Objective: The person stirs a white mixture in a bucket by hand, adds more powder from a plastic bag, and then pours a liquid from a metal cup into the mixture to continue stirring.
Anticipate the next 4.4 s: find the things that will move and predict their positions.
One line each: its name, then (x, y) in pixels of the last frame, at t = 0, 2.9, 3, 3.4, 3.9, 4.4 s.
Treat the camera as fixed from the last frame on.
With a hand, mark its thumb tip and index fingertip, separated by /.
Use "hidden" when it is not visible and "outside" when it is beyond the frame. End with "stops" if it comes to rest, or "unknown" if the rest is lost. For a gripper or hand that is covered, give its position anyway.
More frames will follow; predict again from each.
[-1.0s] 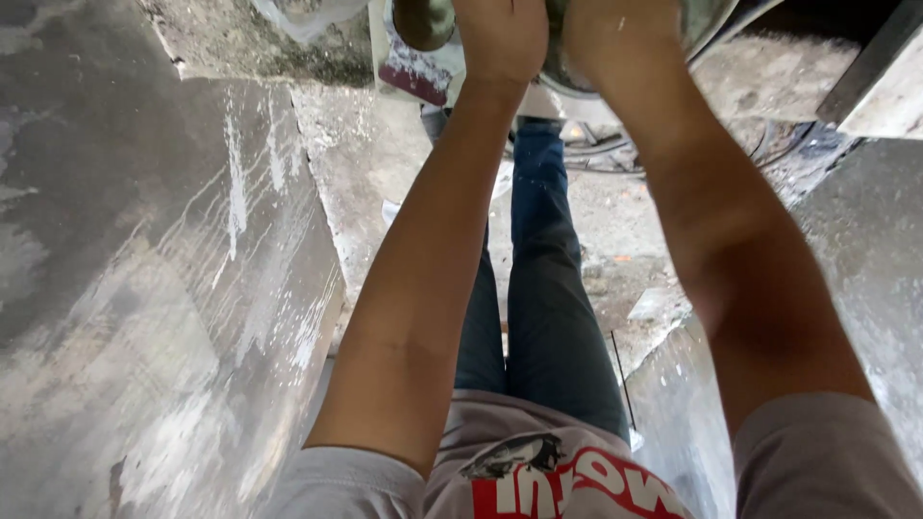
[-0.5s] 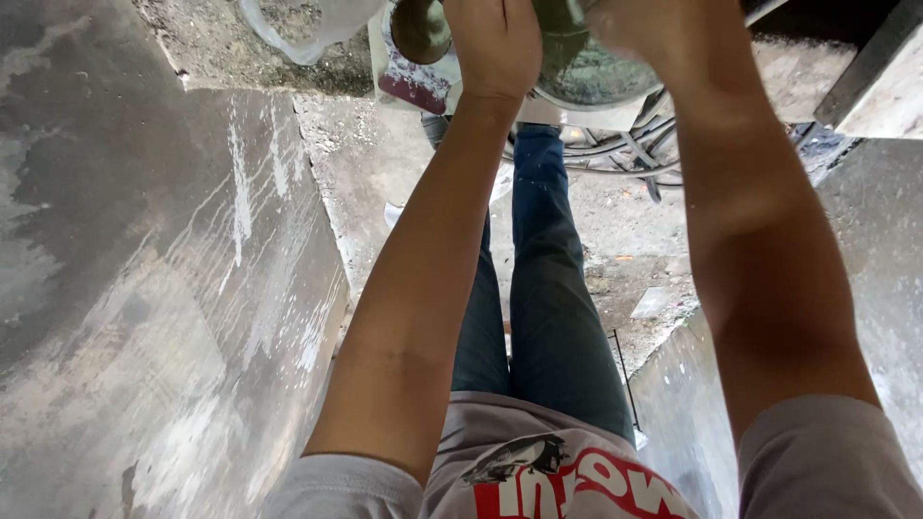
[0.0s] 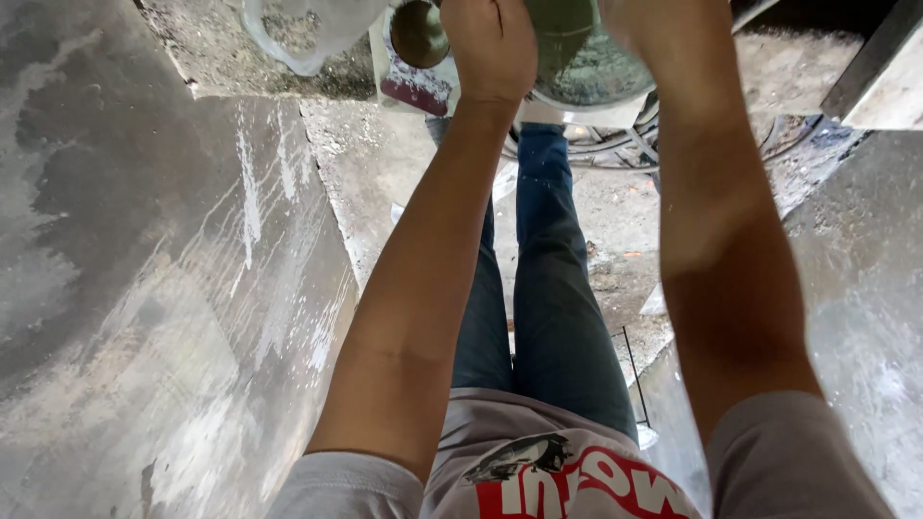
yellow-handled putty knife: hidden (627, 84) (628, 85) (611, 91) (584, 107) (506, 121)
right hand: (622, 2)/(633, 12) (619, 105)/(654, 72) (612, 111)/(652, 81) (591, 124)/(630, 89) (570, 140)/(602, 111) (508, 157)/(529, 126)

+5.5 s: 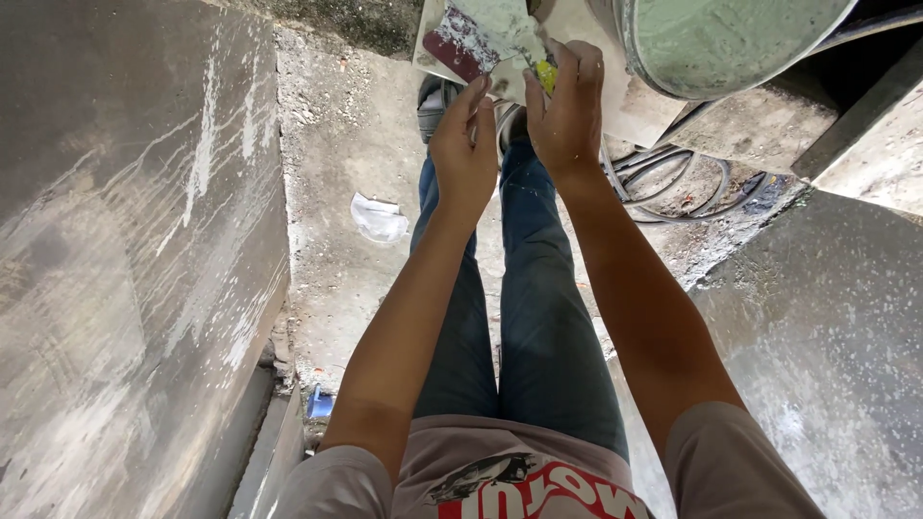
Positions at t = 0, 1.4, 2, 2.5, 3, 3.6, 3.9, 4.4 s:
yellow-handled putty knife: (531, 50) (513, 49) (521, 68) stops
clear plastic bag: hidden hidden hidden hidden (554, 59) (706, 85) (722, 89) (680, 85)
left hand: (488, 103)/(484, 78) (497, 102)/(496, 80) (500, 67)/(496, 34) (540, 48)/outside (467, 45)/(437, 9) (610, 140)/(613, 131) (659, 131)/(660, 127) (677, 96)/(665, 105)

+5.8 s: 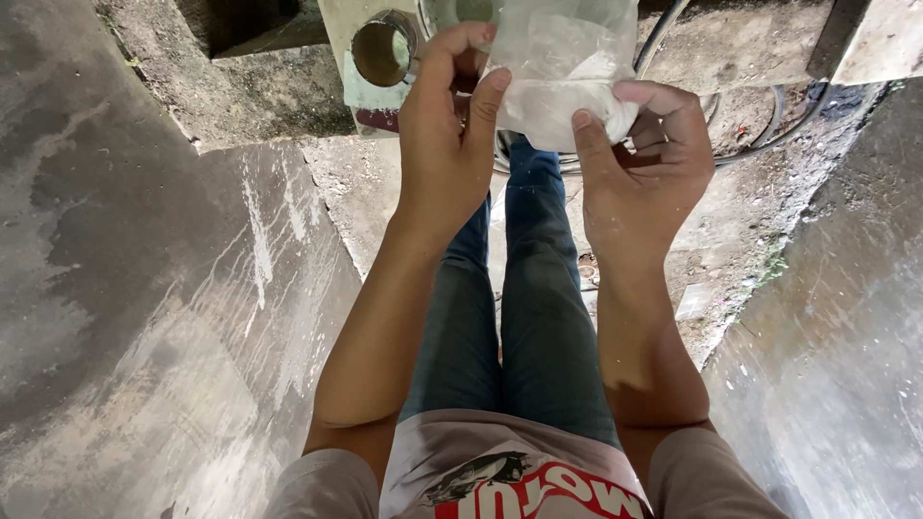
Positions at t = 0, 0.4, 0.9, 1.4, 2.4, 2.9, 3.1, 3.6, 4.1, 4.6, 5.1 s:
clear plastic bag: (560, 69) (547, 64) (536, 66) (537, 68) (571, 63) (566, 50) (574, 61) (561, 53) (550, 50) (574, 45) (583, 48)
left hand: (503, 75)/(491, 42) (490, 67)/(497, 66) (489, 72)/(495, 74) (492, 61)/(497, 64) (501, 71)/(501, 76) (526, 119)/(500, 32) (523, 105)/(514, 86) (514, 98)/(505, 66) (509, 89)/(486, 67) (519, 86)/(497, 37) (514, 76)/(476, 29)
right hand: (582, 113)/(618, 95) (587, 108)/(611, 98) (579, 112)/(585, 97) (577, 122)/(589, 110) (639, 120)/(640, 116) (618, 99)/(635, 99) (637, 100)/(659, 94) (625, 99)/(644, 100) (568, 88)/(600, 43) (603, 73)/(606, 60) (625, 61)/(639, 70)

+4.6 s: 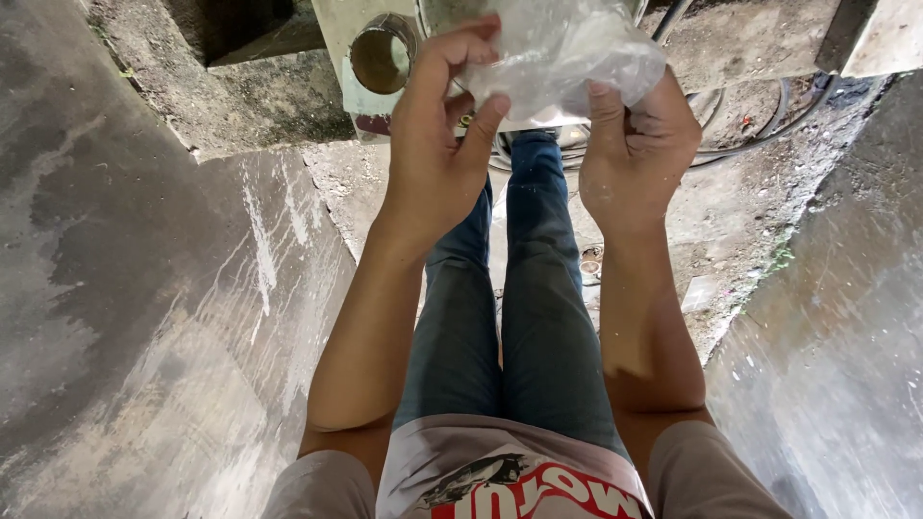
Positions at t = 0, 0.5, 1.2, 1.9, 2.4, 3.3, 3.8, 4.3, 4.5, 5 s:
clear plastic bag: (562, 55) (572, 56) (550, 62) (518, 70) (534, 70) (682, 59) (627, 88) (580, 109) (573, 115) (555, 112)
left hand: (508, 97)/(484, 50) (503, 86)/(463, 41) (437, 62)/(446, 63) (433, 73)/(452, 62) (438, 75)/(451, 77) (458, 112)/(434, 71) (528, 110)/(498, 48) (505, 100)/(495, 93) (507, 103)/(499, 94) (529, 146)/(497, 66)
right hand: (593, 81)/(596, 67) (616, 67)/(629, 77) (548, 97)/(567, 70) (595, 80)/(608, 82) (586, 91)/(607, 99) (664, 55)/(703, 46) (628, 126)/(676, 105) (571, 134)/(633, 107) (561, 138)/(611, 110) (539, 163)/(571, 109)

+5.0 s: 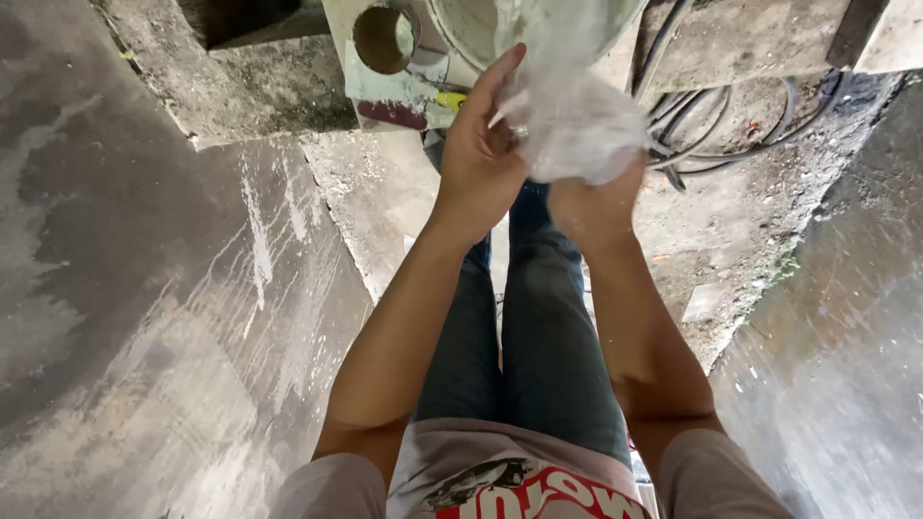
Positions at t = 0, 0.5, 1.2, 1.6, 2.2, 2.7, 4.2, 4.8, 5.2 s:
clear plastic bag: (573, 101) (556, 101) (542, 91) (495, 104) (330, 106) hidden hidden hidden hidden
metal cup: (392, 39) (392, 39) (392, 39) (392, 39) (392, 39) (394, 45) (503, 123) (637, 112) (664, 125)
left hand: (546, 134)/(516, 52) (516, 132)/(515, 83) (516, 127)/(468, 51) (514, 139)/(484, 77) (421, 122)/(378, 80) (342, 50)/(353, 59) (487, 167)/(473, 146) (621, 163)/(607, 134) (653, 172)/(646, 142)
right hand: (554, 153)/(587, 99) (565, 127)/(577, 102) (573, 125)/(596, 60) (537, 128)/(565, 77) (438, 109)/(444, 66) (413, 89)/(427, 34) (524, 185)/(533, 165) (672, 166)/(714, 137) (712, 171)/(740, 144)

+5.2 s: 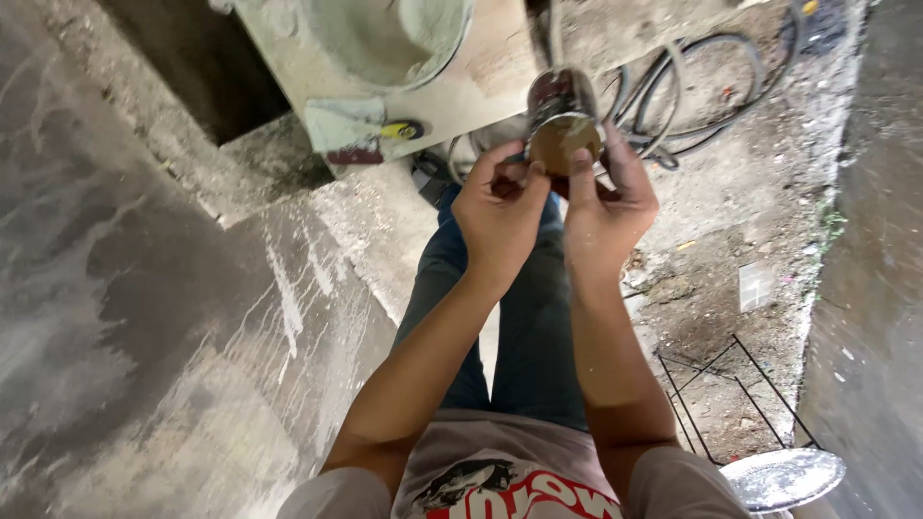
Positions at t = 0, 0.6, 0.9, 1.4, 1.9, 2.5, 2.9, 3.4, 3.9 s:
metal cup: (562, 124) (668, 70) (725, 31) outside outside outside outside outside outside
left hand: (541, 168)/(526, 144) (645, 116)/(629, 85) (705, 78)/(696, 44) outside outside outside outside outside outside
right hand: (582, 153)/(603, 122) (707, 109)/(735, 75) (771, 70)/(807, 36) outside outside outside outside outside outside

